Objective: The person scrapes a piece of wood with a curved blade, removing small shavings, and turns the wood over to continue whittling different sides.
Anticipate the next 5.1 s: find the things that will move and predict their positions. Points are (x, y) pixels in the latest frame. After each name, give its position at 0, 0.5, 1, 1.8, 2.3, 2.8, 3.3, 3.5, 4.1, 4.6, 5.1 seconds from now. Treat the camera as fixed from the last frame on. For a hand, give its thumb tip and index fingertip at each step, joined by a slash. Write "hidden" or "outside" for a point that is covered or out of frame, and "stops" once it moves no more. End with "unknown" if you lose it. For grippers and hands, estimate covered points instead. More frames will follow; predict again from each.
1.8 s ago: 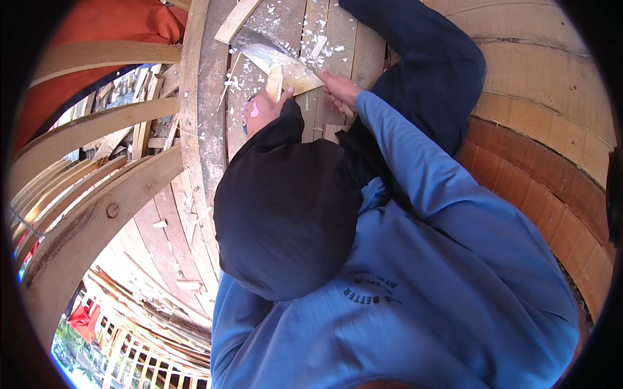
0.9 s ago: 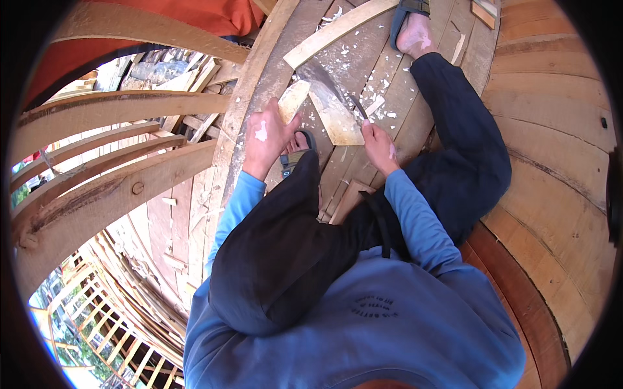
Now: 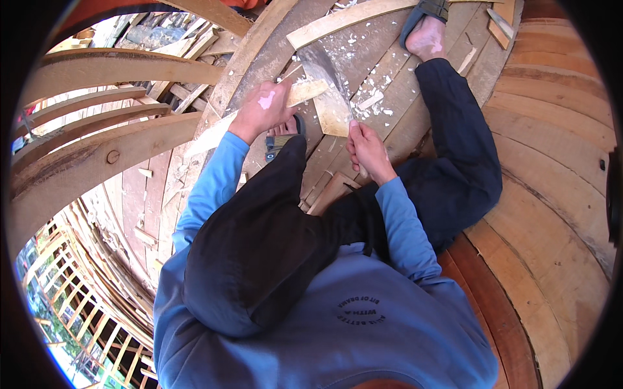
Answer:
pale carved wood piece: (300, 93) (308, 92) (308, 93) (303, 96) (299, 97) (298, 100) (299, 99) (301, 99) (301, 100) (302, 106) (301, 115)
curved-blade knife: (349, 109) (341, 111) (338, 113) (331, 116) (330, 116) (329, 116) (331, 114) (332, 114) (332, 113) (338, 109) (331, 117)
left hand: (291, 107)/(285, 84) (291, 101)/(298, 77) (292, 103)/(298, 78) (291, 106)/(293, 87) (291, 108)/(293, 88) (292, 113)/(292, 88) (296, 111)/(295, 91) (305, 110)/(293, 96) (303, 113)/(300, 106) (303, 121)/(296, 112) (297, 125)/(293, 110)
right hand: (352, 122)/(352, 141) (345, 127)/(346, 151) (338, 128)/(344, 150) (332, 131)/(330, 158) (331, 134)/(327, 162) (331, 134)/(326, 163) (334, 131)/(330, 157) (337, 130)/(334, 149) (336, 131)/(339, 147) (341, 129)/(346, 145) (341, 129)/(349, 151)

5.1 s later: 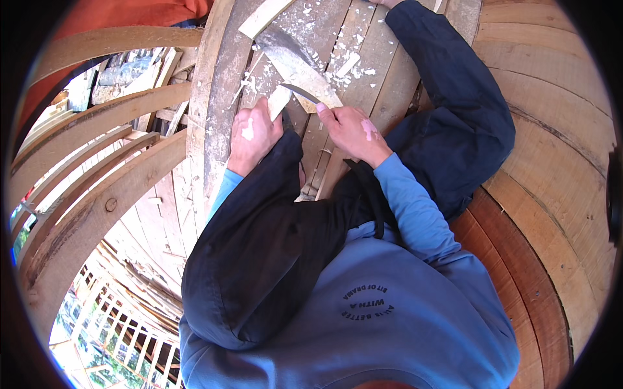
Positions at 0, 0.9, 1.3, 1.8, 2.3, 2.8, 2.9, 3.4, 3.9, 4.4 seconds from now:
pale carved wood piece: (276, 103) (281, 106) (291, 110) (282, 113) (291, 115) (288, 117) (282, 114) (275, 99) (280, 98) (284, 102)
curved-blade knife: (306, 95) (313, 103) (316, 70) (308, 108) (317, 65) (313, 111) (309, 107) (359, 67) (347, 71) (349, 88)
left hand: (277, 114)/(266, 101) (280, 113)/(268, 112) (284, 116)/(280, 111) (279, 124)/(274, 114) (283, 125)/(276, 118) (277, 127)/(273, 120) (274, 127)/(269, 119) (285, 110)/(264, 108) (288, 113)/(267, 101) (299, 111)/(278, 100)
right hand: (319, 105)/(336, 125) (326, 111)/(349, 135) (325, 86)/(335, 116) (324, 123)/(346, 146) (329, 83)/(339, 111) (328, 126)/(347, 146) (325, 120)/(347, 139) (361, 76)/(365, 106) (352, 84)/(359, 109) (332, 94)/(338, 105)

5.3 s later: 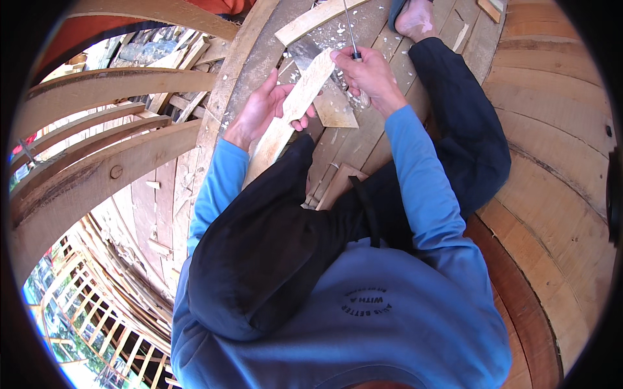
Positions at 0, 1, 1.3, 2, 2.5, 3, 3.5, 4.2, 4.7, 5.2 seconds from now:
pale carved wood piece: (293, 110) (274, 94) (275, 95) (278, 95) (279, 96) (280, 96) (281, 98) stops
curved-blade knife: (352, 41) (293, 53) (295, 53) (301, 57) (305, 55) (307, 56) (307, 58) stops
left hand: (280, 70)/(318, 93) (262, 61)/(294, 71) (263, 63)/(294, 74) (270, 64)/(298, 79) (271, 64)/(300, 80) (273, 65)/(302, 81) (276, 66)/(302, 83) stops
right hand: (332, 55)/(337, 62) (309, 67)/(320, 81) (311, 66)/(323, 78) (317, 70)/(329, 81) (320, 67)/(334, 80) stops

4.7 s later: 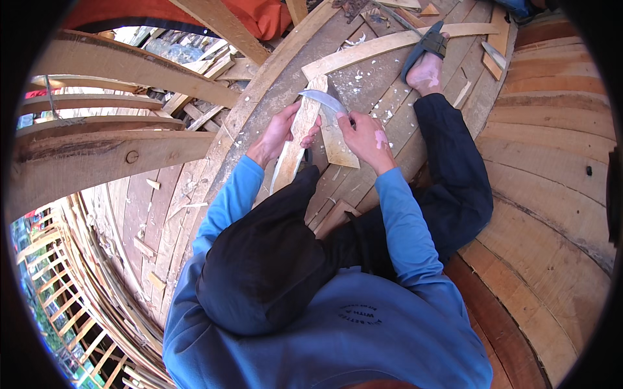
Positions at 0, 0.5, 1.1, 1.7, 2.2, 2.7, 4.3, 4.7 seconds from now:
pale carved wood piece: (299, 131) (299, 132) (299, 134) (298, 133) (294, 138) (298, 139) (318, 149) (309, 180)
curved-blade knife: (329, 101) (329, 101) (329, 103) (331, 103) (333, 110) (330, 120) (341, 148) (350, 155)
left hand: (299, 103)/(320, 122) (299, 103)/(319, 123) (300, 104)/(319, 120) (301, 108)/(319, 121) (310, 121)/(310, 120) (314, 128)/(316, 128) (314, 161)/(303, 160) (312, 144)/(296, 137)
right hand: (341, 115)/(350, 126) (341, 115)/(350, 125) (341, 117)/(350, 126) (343, 116)/(348, 130) (343, 122)/(349, 143) (339, 133)/(344, 154) (346, 157)/(355, 170) (355, 156)/(362, 178)

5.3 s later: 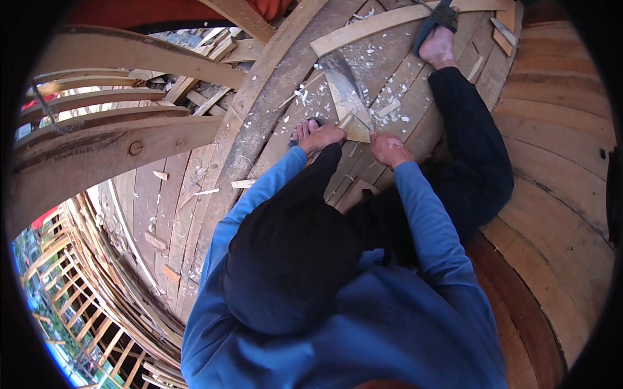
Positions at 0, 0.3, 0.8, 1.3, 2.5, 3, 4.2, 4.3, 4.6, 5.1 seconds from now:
pale carved wood piece: (344, 123) (331, 127) (332, 126) (335, 118) (336, 117) (332, 121) (335, 119) (336, 120) (330, 120) (328, 115)
curved-blade knife: (362, 123) (352, 124) (351, 123) (351, 107) (351, 104) (348, 116) (352, 110) (353, 111) (347, 120) (345, 112)
left hand: (341, 132)/(332, 131) (331, 139)/(325, 143) (328, 145)/(324, 143) (332, 137)/(325, 142) (329, 134)/(324, 140) (329, 142)/(326, 139) (330, 140)/(325, 141) (333, 142)/(327, 144) (327, 137)/(322, 138) (326, 134)/(321, 135)
right hand: (369, 133)/(378, 145) (362, 135)/(369, 143) (360, 134)/(366, 142) (359, 127)/(364, 132) (355, 122)/(361, 128) (355, 135)/(359, 137) (358, 131)/(363, 134) (360, 131)/(364, 136) (354, 143)/(357, 141) (353, 134)/(356, 132)

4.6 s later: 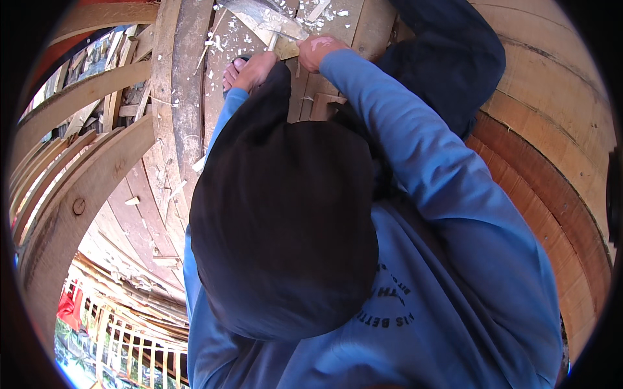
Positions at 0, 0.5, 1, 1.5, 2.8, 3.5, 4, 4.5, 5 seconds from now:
pale carved wood piece: (272, 45) (268, 42) (276, 39) (274, 43) (234, 52) (224, 37) (234, 33) (235, 35) (239, 35)
curved-blade knife: (288, 36) (282, 29) (291, 24) (290, 29) (300, 27) (300, 12) (286, 5) (264, 14) (272, 17)
left hand: (275, 63)/(271, 67) (274, 61)/(270, 64) (263, 126)/(262, 127) (265, 107)/(263, 109) (250, 54)/(255, 65) (237, 34)/(239, 51) (243, 39)/(236, 50) (241, 43)/(232, 50) (247, 46)/(229, 51)
right hand: (306, 56)/(309, 53) (300, 47)/(304, 45) (307, 51)/(307, 45) (308, 49)/(309, 46) (306, 44)/(317, 51) (311, 23)/(317, 49) (301, 17)/(309, 40) (284, 27)/(299, 40) (293, 27)/(306, 51)

